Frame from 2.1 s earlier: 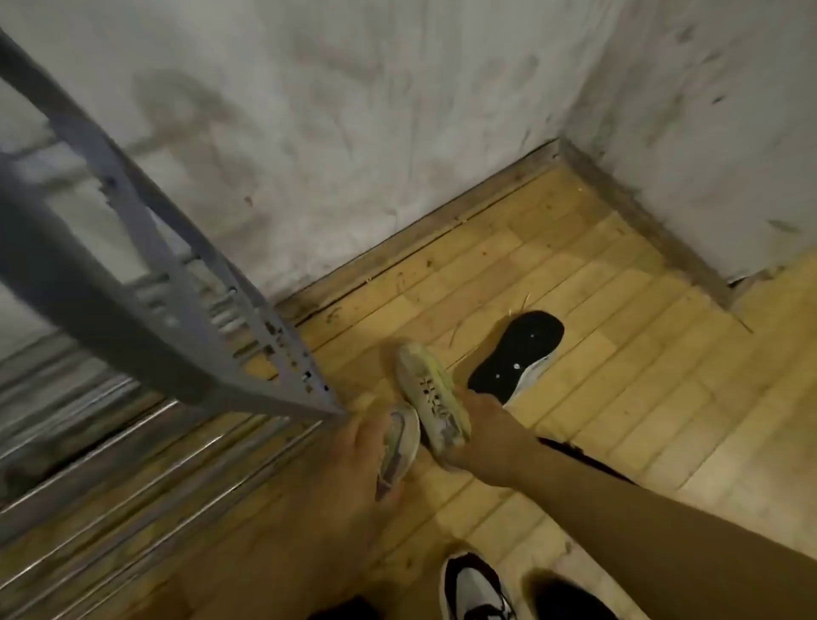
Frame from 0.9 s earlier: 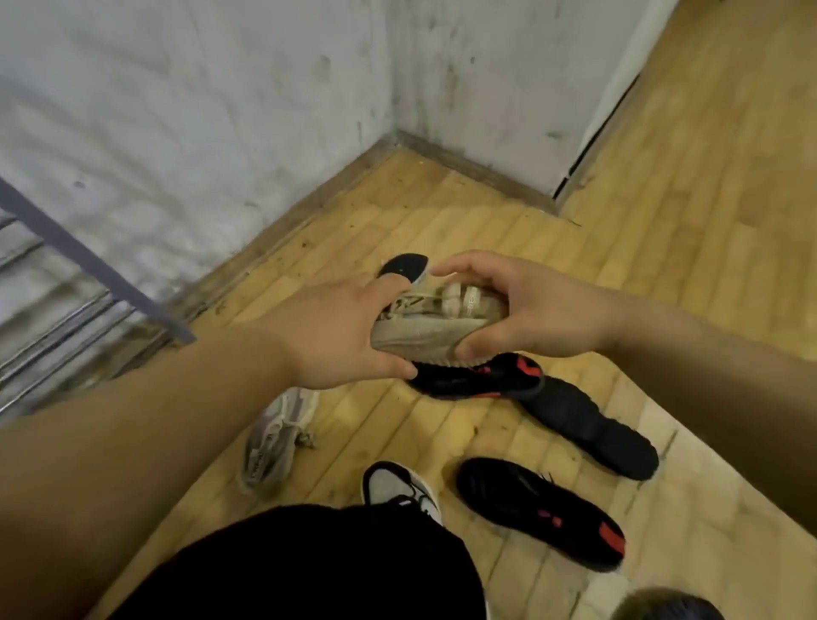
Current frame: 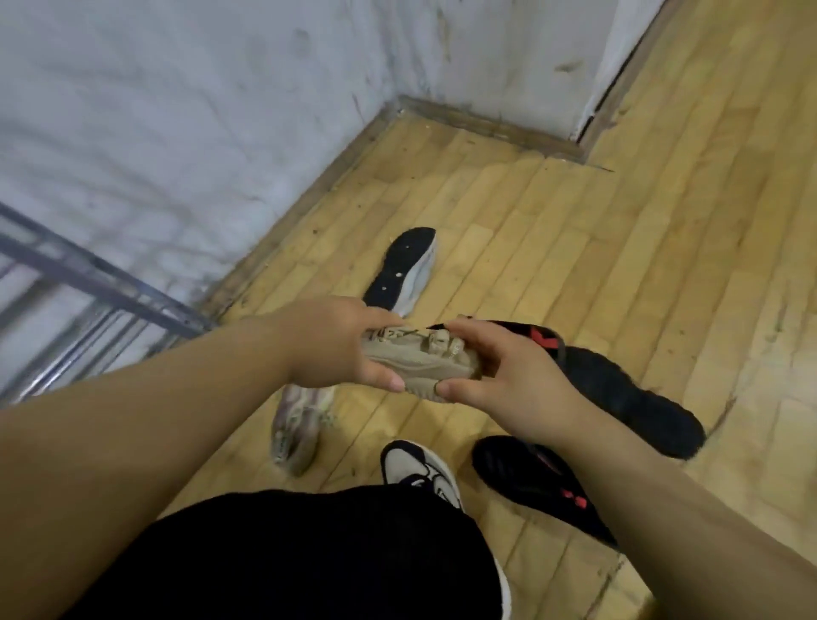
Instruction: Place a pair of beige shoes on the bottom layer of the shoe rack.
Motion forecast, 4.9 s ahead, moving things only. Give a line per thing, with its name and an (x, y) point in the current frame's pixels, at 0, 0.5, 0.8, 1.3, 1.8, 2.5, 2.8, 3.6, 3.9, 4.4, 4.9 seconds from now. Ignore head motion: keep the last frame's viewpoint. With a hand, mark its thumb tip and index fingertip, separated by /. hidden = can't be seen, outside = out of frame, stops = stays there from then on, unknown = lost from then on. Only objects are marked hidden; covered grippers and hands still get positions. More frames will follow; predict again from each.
beige sneaker with lime accent: (416, 359) outside outside outside outside outside outside outside outside (187, 440) (206, 418)
beige sneaker with round tongue logo: hidden outside outside outside outside outside outside outside outside (111, 589) (141, 582)
left hand: (411, 385)/(414, 323) outside outside outside outside outside outside outside outside (85, 563)/(105, 562) (122, 555)/(134, 557)
right hand: (437, 393)/(441, 323) outside outside outside outside (108, 602)/(82, 562) outside outside (22, 458)/(1, 409) (216, 450)/(225, 416) (247, 437)/(248, 406)

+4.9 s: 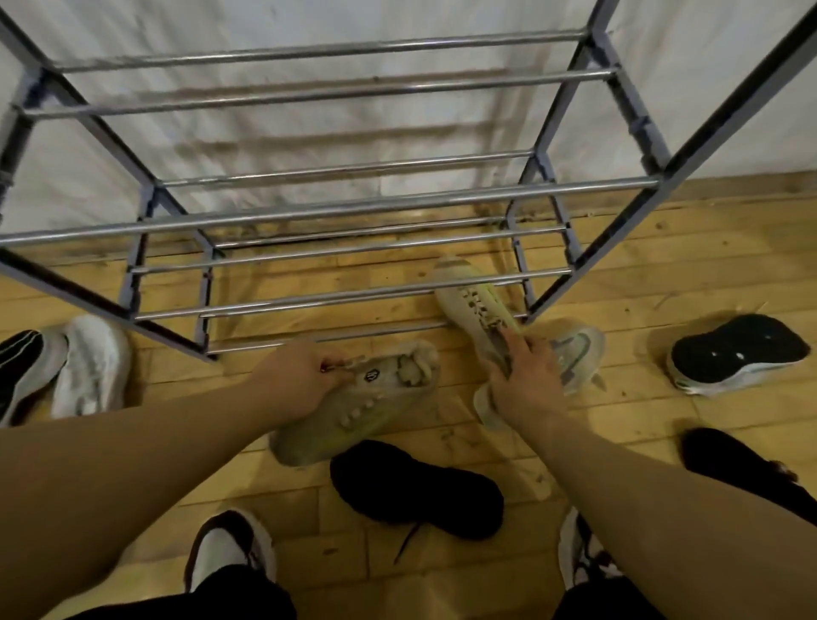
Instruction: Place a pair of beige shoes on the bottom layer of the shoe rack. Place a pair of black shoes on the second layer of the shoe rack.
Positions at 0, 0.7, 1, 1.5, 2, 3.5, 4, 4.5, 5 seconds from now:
beige sneaker with lime accent: (477, 311) (487, 277) stops
beige sneaker with round tongue logo: (355, 407) (374, 385) (377, 396) (388, 387) (425, 340) hidden hidden hidden hidden
black mesh shoe with gray stripes: (417, 490) (417, 490) (417, 490) (417, 490) (417, 490) (431, 493) (432, 437) hidden hidden
left hand: (354, 367)/(356, 375) (361, 350)/(376, 346) (358, 357)/(373, 350) (404, 410)/(364, 358) (408, 378)/(371, 322) (409, 511)/(412, 428) (372, 483)/(409, 365) unknown
right hand: (490, 359)/(504, 330) (441, 342)/(450, 310) (437, 366)/(426, 343) (431, 376)/(428, 349) (453, 337)/(457, 317) (457, 527)/(451, 449) (485, 458)/(447, 363) unknown

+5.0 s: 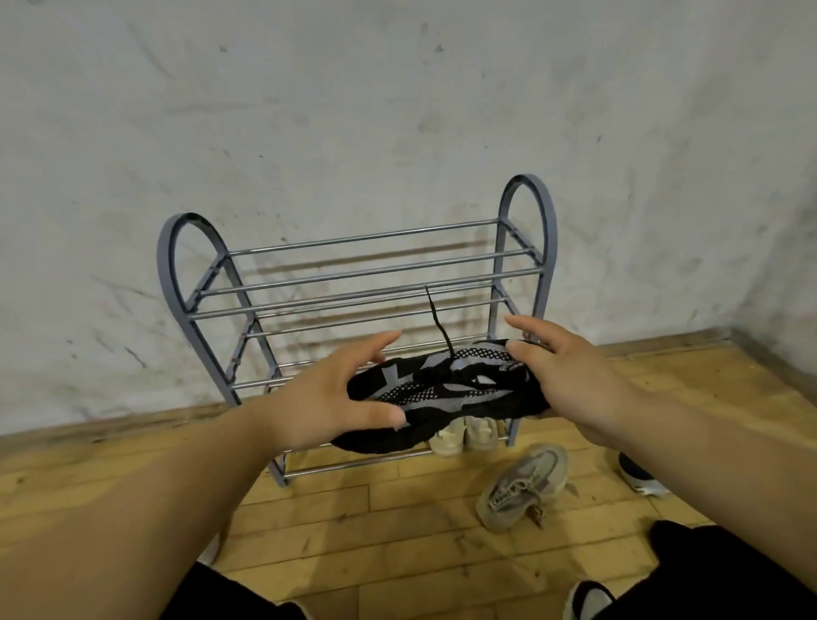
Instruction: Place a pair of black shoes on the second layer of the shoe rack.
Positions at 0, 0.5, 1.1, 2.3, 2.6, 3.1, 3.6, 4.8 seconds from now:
black mesh shoe with gray stripes: (440, 395) (423, 389) outside outside outside outside outside outside
black sneaker with orange marks: (229, 564) (229, 564) (229, 564) outside outside outside outside hidden
left hand: (405, 412)/(405, 333) (380, 422)/(396, 338) outside outside outside outside outside outside
right hand: (505, 334)/(496, 311) (463, 411)/(455, 325) outside outside outside outside outside outside

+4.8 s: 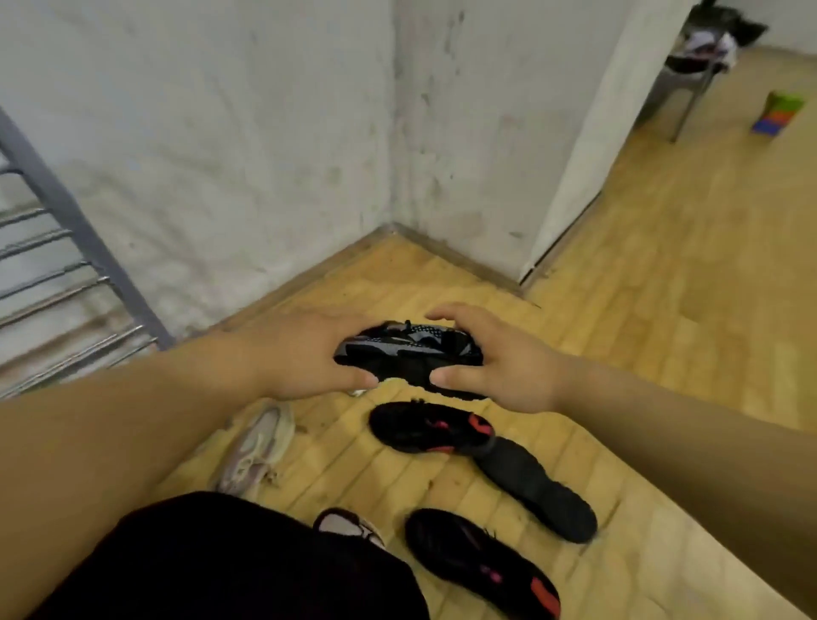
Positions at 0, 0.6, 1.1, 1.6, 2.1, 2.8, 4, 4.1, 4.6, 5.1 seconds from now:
black mesh shoe with gray stripes: (408, 357) (473, 411) (494, 442) (494, 508) (542, 514) (535, 411) (395, 384) (403, 376) (400, 315) (136, 278)
black mesh shoe with gray stripes: (537, 488) (537, 488) (537, 488) (537, 488) (537, 488) (537, 488) (510, 434) (530, 424) (498, 318) (301, 250)
black sneaker with green accents: hidden outside outside outside outside (638, 493) (579, 476) stops
left hand: (381, 381)/(392, 318) (455, 424)/(469, 363) (478, 452)/(493, 394) (479, 518)/(505, 456) (521, 524)/(546, 457) (520, 428)/(528, 371) (387, 398)/(388, 347) (396, 389)/(397, 337) (393, 332)/(372, 279) (113, 326)/(51, 240)
right hand: (430, 373)/(426, 311) (522, 450)/(520, 391) (533, 511)/(542, 442) outside/(609, 604) outside (579, 405)/(585, 409) (498, 445)/(507, 389) (514, 425)/(521, 373) (506, 333)/(505, 277) (332, 271)/(313, 178)

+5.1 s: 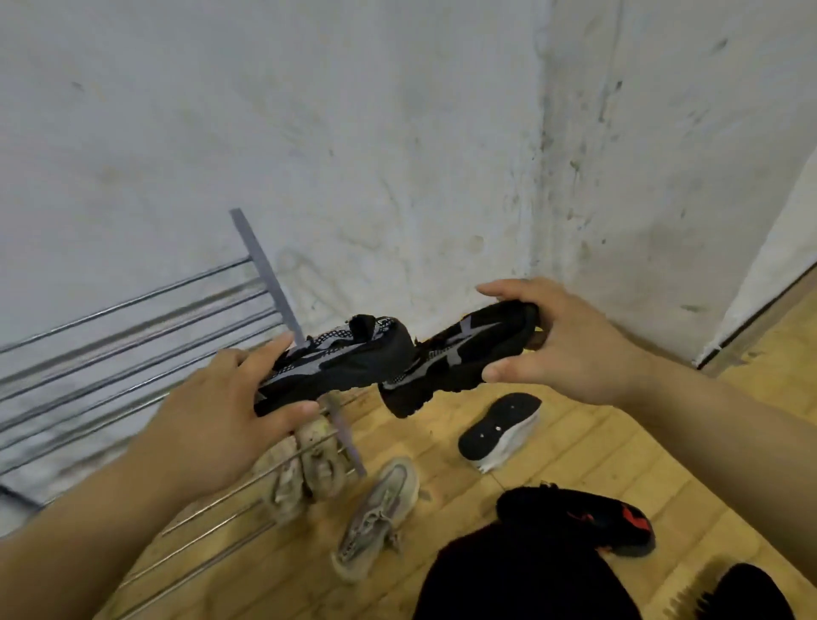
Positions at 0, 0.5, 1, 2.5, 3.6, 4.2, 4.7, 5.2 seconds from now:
black mesh shoe with gray stripes: (332, 362) outside outside (10, 515) (29, 551) (55, 587) (87, 545) (66, 528)
black mesh shoe with gray stripes: (460, 355) (89, 420) (104, 452) (157, 435) (9, 456) (14, 475) (10, 447) outside
left hand: (314, 403)/(287, 327) outside outside outside (6, 592)/(29, 446) outside/(92, 472) (50, 595)/(77, 433) (13, 519)/outside
right hand: (485, 376)/(477, 289) (141, 423)/(117, 333) (149, 478)/(160, 392) (210, 439)/(202, 384) (98, 410)/(71, 375) (108, 419)/(51, 375) (71, 520)/(75, 368) (144, 540)/(108, 426)

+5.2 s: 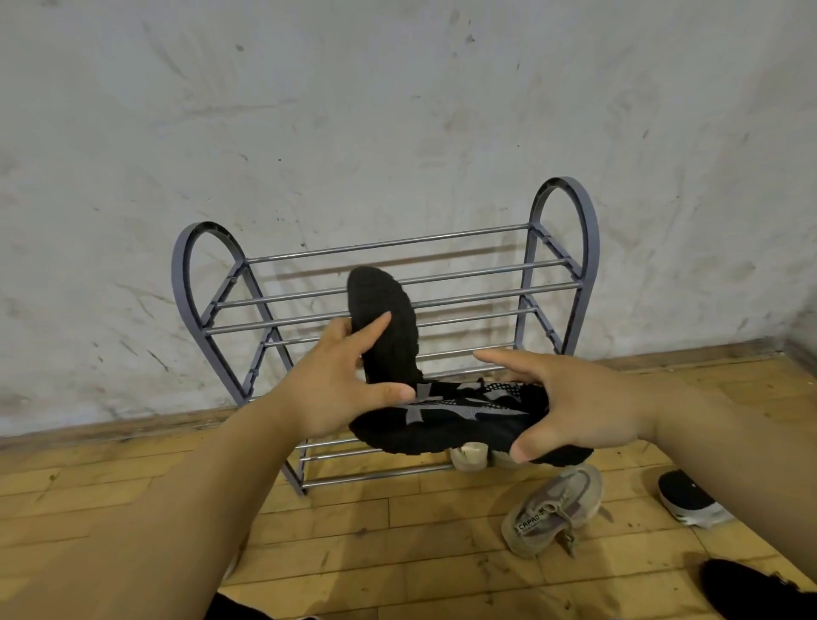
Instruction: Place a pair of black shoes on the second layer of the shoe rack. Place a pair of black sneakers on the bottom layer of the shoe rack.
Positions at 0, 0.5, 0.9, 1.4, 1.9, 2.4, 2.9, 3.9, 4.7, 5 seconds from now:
black mesh shoe with gray stripes: (466, 419) (466, 344) (464, 300) (477, 282) (526, 420) (531, 448) (504, 372) (498, 365) hidden hidden
black mesh shoe with gray stripes: (384, 330) (377, 360) (421, 326) (431, 308) (360, 467) (389, 469) (454, 379) (458, 379) hidden hidden
left hand: (411, 393)/(387, 309) (381, 331)/(364, 259) (417, 308)/(400, 260) (435, 330)/(409, 238) (383, 456)/(408, 431) (412, 485)/(415, 453) (475, 402)/(472, 383) (434, 475)/(431, 414) outside outside
right hand: (509, 455)/(471, 346) (470, 384)/(492, 305) (451, 343)/(490, 271) (479, 318)/(508, 242) (550, 439)/(508, 374) (533, 464)/(512, 414) (497, 397)/(509, 368) (484, 426)/(488, 405) outside outside

